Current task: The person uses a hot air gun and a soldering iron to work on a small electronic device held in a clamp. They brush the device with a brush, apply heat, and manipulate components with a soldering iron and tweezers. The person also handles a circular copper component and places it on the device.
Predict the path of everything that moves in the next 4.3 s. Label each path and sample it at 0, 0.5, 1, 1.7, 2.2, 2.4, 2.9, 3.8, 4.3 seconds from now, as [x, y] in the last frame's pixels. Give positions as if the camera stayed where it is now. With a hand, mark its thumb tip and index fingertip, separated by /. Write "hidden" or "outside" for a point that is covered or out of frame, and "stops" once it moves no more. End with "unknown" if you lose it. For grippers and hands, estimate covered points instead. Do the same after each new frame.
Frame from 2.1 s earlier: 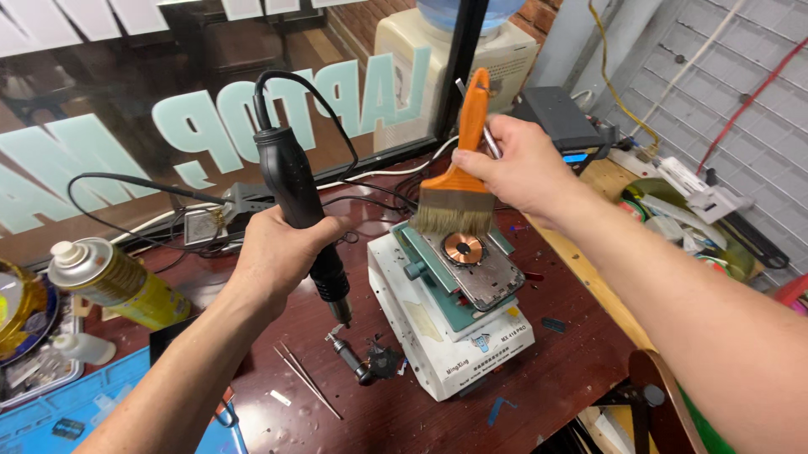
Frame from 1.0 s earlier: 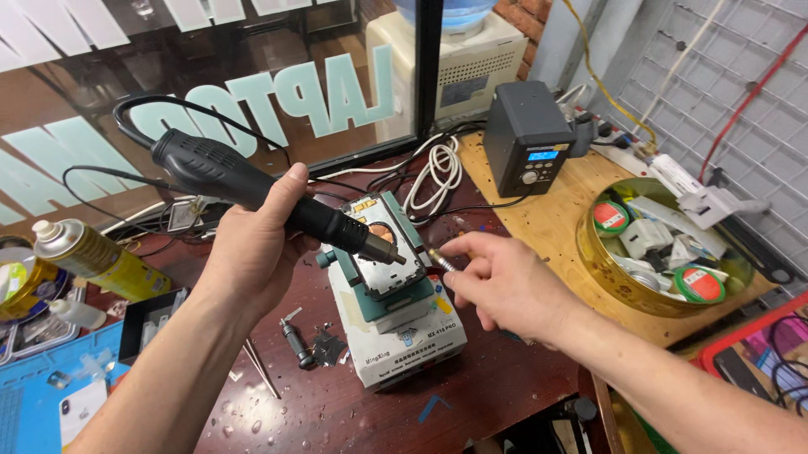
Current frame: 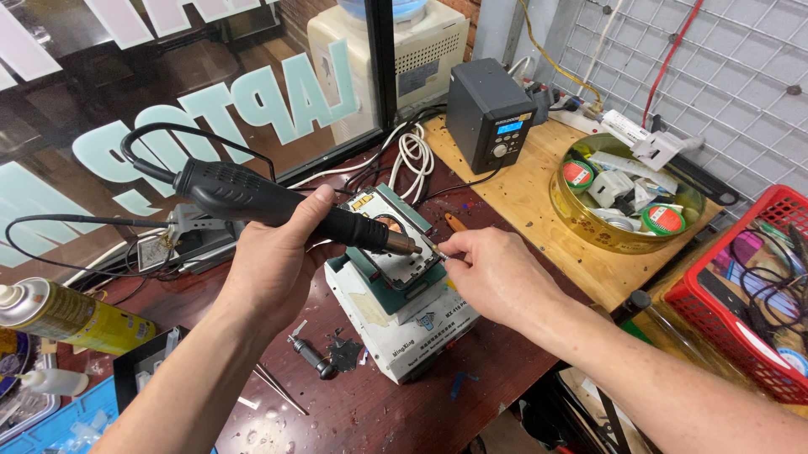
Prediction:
black hot air gun: [290, 212] [289, 205] [285, 190] [283, 187] [287, 203] [292, 203] [272, 210] [265, 182] [261, 181]
slim metal scraper knife: [444, 257] [441, 254] [431, 251] [437, 257] [446, 266] [442, 263] [419, 249] [412, 238] [408, 233]
left hand: [320, 192]/[330, 195] [327, 188]/[333, 195] [318, 173]/[325, 181] [322, 176]/[328, 183] [321, 189]/[327, 192] [326, 190]/[331, 193] [310, 192]/[312, 197] [305, 172]/[310, 178] [298, 169]/[306, 175]
right hand: [446, 263]/[439, 252] [448, 262]/[440, 253] [442, 257]/[434, 250] [437, 267]/[437, 257] [454, 273]/[444, 270] [452, 271]/[441, 261] [430, 253]/[420, 247] [424, 244]/[416, 236] [418, 237]/[409, 232]

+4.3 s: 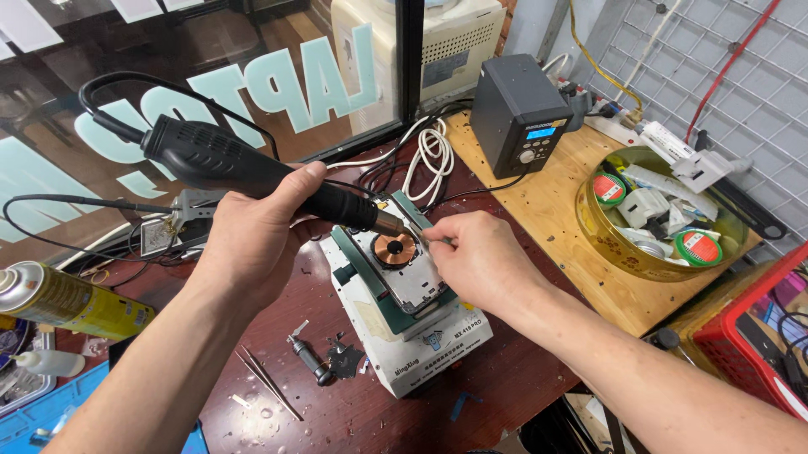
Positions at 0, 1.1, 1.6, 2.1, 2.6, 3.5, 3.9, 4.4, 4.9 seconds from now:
black hot air gun: [270, 178] [260, 171] [275, 175] [298, 209] [298, 205] [221, 255] [214, 242] [230, 258] [230, 241]
slim metal scraper knife: [423, 240] [405, 215] [449, 261] [438, 257] [442, 253] [457, 228] [429, 295] [430, 303] [424, 299]
left hand: [310, 168]/[319, 173] [299, 153]/[308, 159] [315, 159]/[325, 169] [336, 197]/[343, 203] [337, 194]/[344, 201] [270, 238]/[267, 243] [264, 225]/[262, 229] [279, 245]/[289, 241] [279, 228]/[287, 222]
right hand: [434, 246]/[424, 239] [411, 217]/[405, 212] [461, 268]/[453, 265] [444, 258]/[433, 249] [449, 259]/[444, 254] [467, 234]/[457, 225] [438, 303]/[420, 285] [443, 317]/[429, 297] [434, 304]/[418, 290]

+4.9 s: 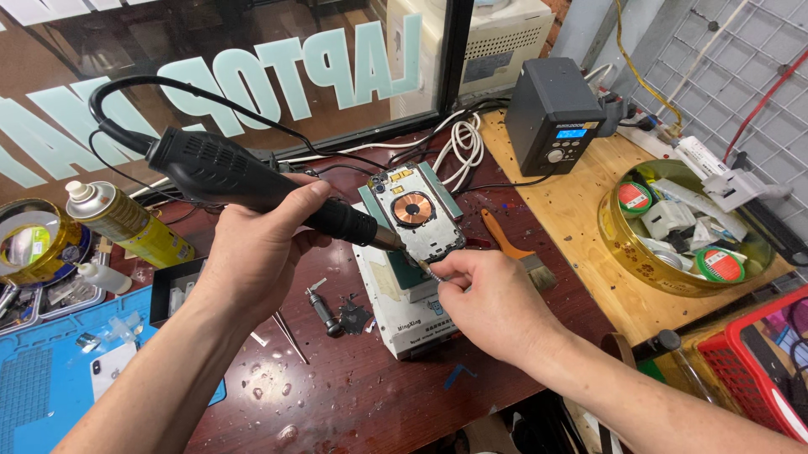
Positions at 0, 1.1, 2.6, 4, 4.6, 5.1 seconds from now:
black hot air gun: [271, 193] [247, 172] [375, 125] [599, 132] [593, 134] [598, 111]
slim metal scraper knife: [437, 277] [421, 253] [504, 149] hidden [616, 166] [436, 136]
left hand: [315, 188]/[322, 186] [293, 165]/[296, 164] [409, 121]/[409, 138] [538, 177]/[546, 199] [467, 152]/[474, 169] [446, 128]/[464, 152]
right hand: [446, 283]/[433, 270] [430, 257]/[423, 249] [477, 157]/[481, 152] [578, 165]/[587, 177] [597, 161]/[607, 176] [449, 144]/[448, 150]

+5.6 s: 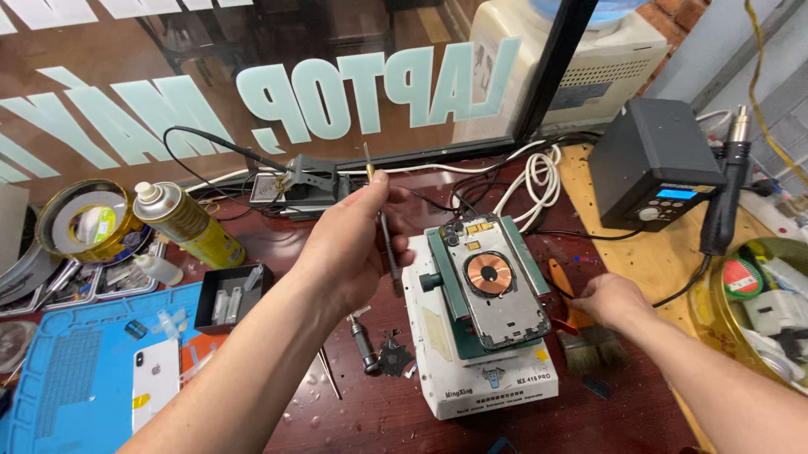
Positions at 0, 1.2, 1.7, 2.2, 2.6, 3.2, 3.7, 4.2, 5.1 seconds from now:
orange-handled paintbrush: [578, 315] [535, 161] [551, 154] [541, 158] [518, 147] [496, 205] [573, 171] [560, 204] [555, 215]
slim metal scraper knife: [383, 221] [396, 223] [405, 225] [407, 222] [408, 222] [409, 222] [409, 222] [444, 252] [447, 260]
left hand: [378, 176]/[400, 200] [426, 236]/[417, 226] [440, 246]/[428, 231] [440, 245]/[428, 232] [441, 247]/[426, 231] [436, 248]/[434, 237] [443, 243]/[431, 235] [459, 285]/[451, 273] [459, 279]/[448, 277]
right hand: [569, 298]/[583, 297] [515, 157]/[532, 158] [536, 147]/[550, 157] [517, 154]/[530, 160] [508, 137]/[518, 145] [498, 177]/[504, 185] [545, 166]/[551, 173] [553, 183]/[560, 186] [554, 195]/[554, 203]

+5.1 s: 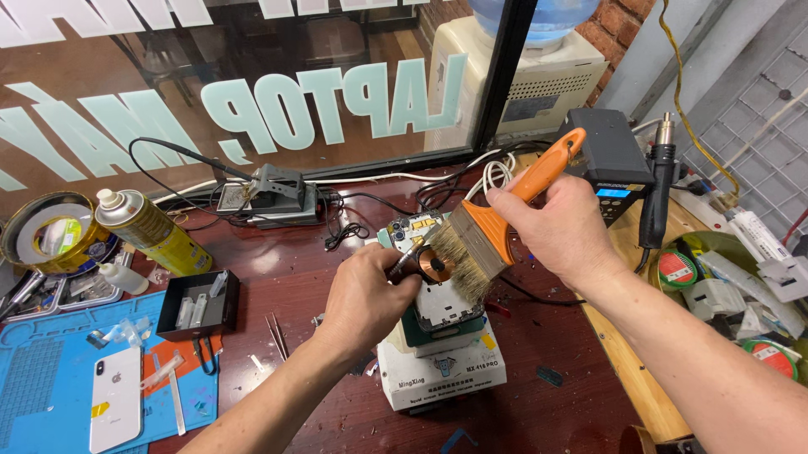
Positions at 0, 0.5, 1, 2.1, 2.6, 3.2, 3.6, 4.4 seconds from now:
orange-handled paintbrush: [500, 214] [503, 211] [482, 199] [554, 191] [503, 240] [465, 226] [463, 227] [460, 233]
slim metal scraper knife: [404, 260] [407, 259] [331, 239] [397, 252] [391, 247] [383, 255] [389, 251] [367, 254]
left hand: [415, 277]/[406, 276] [407, 271]/[401, 270] [360, 249]/[356, 255] [418, 274]/[407, 280] [421, 272]/[409, 280] [416, 273]/[408, 284] [413, 270]/[404, 283] [401, 277]/[393, 282]
right hand: [495, 195]/[498, 204] [498, 191]/[500, 199] [475, 183]/[480, 192] [542, 164]/[542, 167] [466, 236]/[462, 233] [430, 248]/[438, 242] stops

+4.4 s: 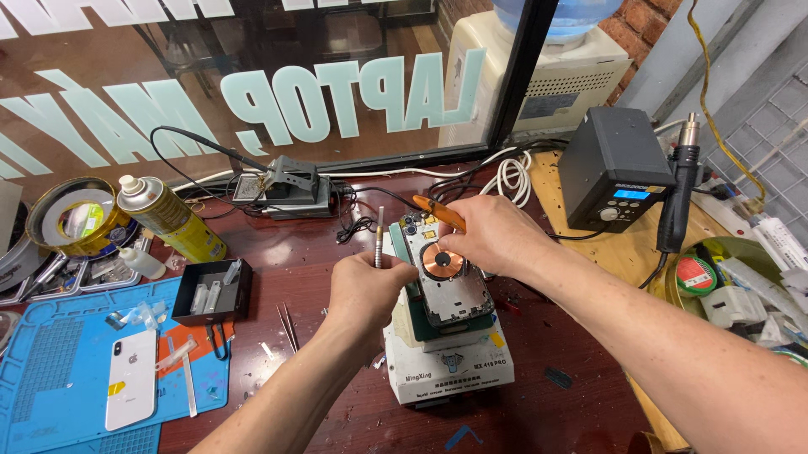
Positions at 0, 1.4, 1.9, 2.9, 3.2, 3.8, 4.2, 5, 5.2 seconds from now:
orange-handled paintbrush: [473, 231] [594, 331] [607, 336] stops
slim metal scraper knife: [379, 248] [433, 253] [467, 211] [532, 182] [501, 202] [487, 211] [483, 212] [472, 212] [467, 203]
left hand: [413, 273]/[404, 277] [423, 207]/[431, 212] [438, 193]/[438, 196] [438, 254]/[436, 246] [446, 266]/[446, 258] [455, 265]/[453, 251] stops
right hand: [443, 245]/[451, 235] [562, 316]/[579, 294] [491, 224]/[477, 211] [510, 184]/[507, 182] [485, 207]/[483, 206] [476, 209]/[478, 212] [471, 210]/[472, 215] [462, 217]/[472, 223] [459, 209]/[460, 212]

